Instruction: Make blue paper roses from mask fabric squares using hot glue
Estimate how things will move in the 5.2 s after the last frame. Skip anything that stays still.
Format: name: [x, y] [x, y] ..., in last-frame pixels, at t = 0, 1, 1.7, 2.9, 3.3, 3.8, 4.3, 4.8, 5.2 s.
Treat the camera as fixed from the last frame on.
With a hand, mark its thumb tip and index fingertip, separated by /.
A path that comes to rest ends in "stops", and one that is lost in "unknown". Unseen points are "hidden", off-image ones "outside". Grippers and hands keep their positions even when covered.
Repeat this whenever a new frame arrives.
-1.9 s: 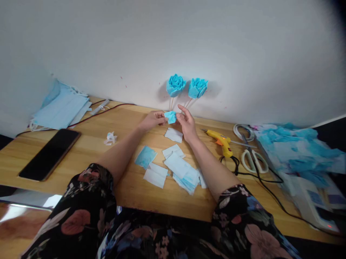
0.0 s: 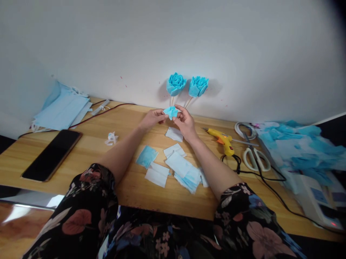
folded blue fabric petal: [171, 112] [176, 114] [169, 114] [163, 121] [157, 115] [157, 118] [157, 121] stops
blue and white mask fabric square: [178, 163] [178, 163] [178, 163] [178, 163] [178, 163] [179, 164] [185, 156] [201, 149] [197, 147]
left hand: [170, 116]/[164, 119] [171, 117]/[169, 119] [166, 113]/[162, 115] [167, 123]/[169, 120] [159, 115]/[161, 115] [169, 116]/[173, 114] [177, 138]/[180, 137] [176, 140]/[179, 138] [173, 144]/[175, 144]
right hand: [171, 117]/[174, 106] [177, 114]/[179, 105] [186, 104]/[181, 101] [215, 150]/[210, 144] [221, 167]/[214, 159] [190, 176]/[185, 166] [189, 156]/[189, 161] [208, 144]/[207, 147] [202, 145]/[196, 140]

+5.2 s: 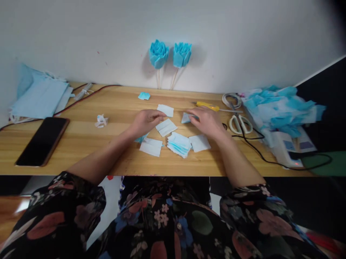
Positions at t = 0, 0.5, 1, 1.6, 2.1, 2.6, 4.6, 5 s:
blue and white mask fabric square: [166, 127] [166, 127] [172, 123] [171, 119] [171, 119] hidden [168, 120] [168, 120]
blue and white mask fabric square: hidden hidden hidden hidden hidden [179, 143] [190, 131] [194, 136]
right hand: [191, 116]/[186, 113] [181, 126]/[176, 127] [177, 123]/[177, 124] [179, 121]/[181, 124] [181, 120]/[180, 121] [182, 132]/[179, 130] [196, 127]/[199, 126] [200, 128]/[200, 128]

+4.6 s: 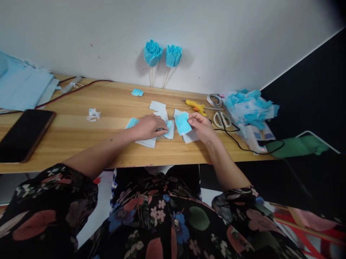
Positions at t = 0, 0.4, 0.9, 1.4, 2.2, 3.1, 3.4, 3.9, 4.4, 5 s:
blue and white mask fabric square: [183, 123] [186, 127] [183, 136] [182, 132] stops
white and blue mask fabric square: hidden hidden hidden [165, 130] [168, 122] [160, 106] [160, 106] [163, 108] [169, 108] [158, 108]
left hand: [167, 132]/[166, 134] [167, 126]/[166, 130] [167, 125]/[169, 127] [158, 127]/[164, 133] [163, 110]/[167, 107] [160, 105]/[159, 101] [156, 103]/[158, 102] [157, 112]/[161, 98] [155, 104]/[157, 102] [161, 107]/[161, 104]
right hand: [187, 120]/[190, 119] [191, 121]/[190, 121] [175, 125]/[167, 120] [184, 129]/[185, 130] [174, 114]/[172, 111] [164, 105]/[168, 110] [164, 105]/[169, 110] [170, 104]/[169, 106] [172, 105]/[171, 104] [165, 109]/[163, 104]

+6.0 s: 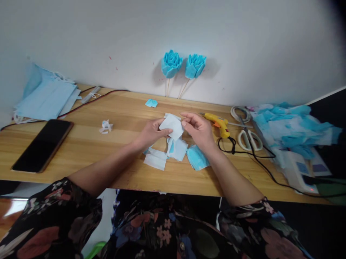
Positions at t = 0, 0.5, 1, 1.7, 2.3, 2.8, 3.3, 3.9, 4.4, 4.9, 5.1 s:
white and blue mask fabric square: [172, 126] [171, 125] [169, 121] [169, 120] [171, 119] [174, 121] [169, 119] [170, 124] [169, 122] [170, 125] [169, 121]
left hand: [176, 130]/[174, 128] [172, 125]/[172, 125] [170, 122]/[172, 120] [170, 120]/[172, 121] [168, 122]/[167, 119] [172, 125]/[172, 115] [169, 121]/[166, 127] [173, 125]/[169, 131] [172, 125]/[168, 132] [172, 127]/[169, 133] [169, 123]/[168, 130]
right hand: [182, 123]/[179, 115] [186, 122]/[181, 114] [179, 127]/[174, 128] [178, 125]/[178, 126] [179, 123]/[182, 116] [175, 128]/[175, 114] [183, 123]/[179, 111] [175, 132]/[171, 134] [178, 125]/[175, 123] [177, 126]/[176, 125] [182, 126]/[178, 115]

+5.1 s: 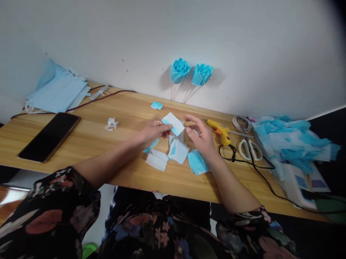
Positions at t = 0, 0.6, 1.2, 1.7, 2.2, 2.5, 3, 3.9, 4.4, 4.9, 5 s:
white and blue mask fabric square: [173, 124] [172, 126] [174, 126] [176, 125] [179, 126] [178, 126] [179, 128] [179, 127] [179, 128] [176, 134] [176, 134]
right hand: [185, 129]/[182, 118] [179, 131]/[178, 132] [179, 129]/[180, 128] [177, 133]/[174, 125] [178, 131]/[181, 130] [178, 130]/[180, 132] [177, 132]/[178, 130] [176, 132]/[177, 129] [181, 127]/[179, 128] [180, 130]/[179, 128] [180, 130]/[179, 129]

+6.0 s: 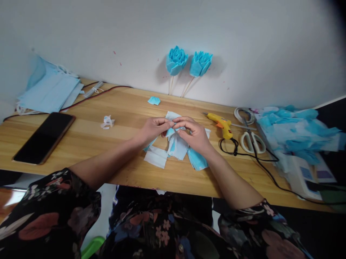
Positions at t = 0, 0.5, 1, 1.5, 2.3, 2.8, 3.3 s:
right hand: [177, 131]/[173, 130] [176, 126]/[175, 131] [173, 129]/[175, 135] [171, 131]/[175, 137] [176, 128]/[182, 133] [177, 128]/[185, 134] [181, 122]/[180, 124]

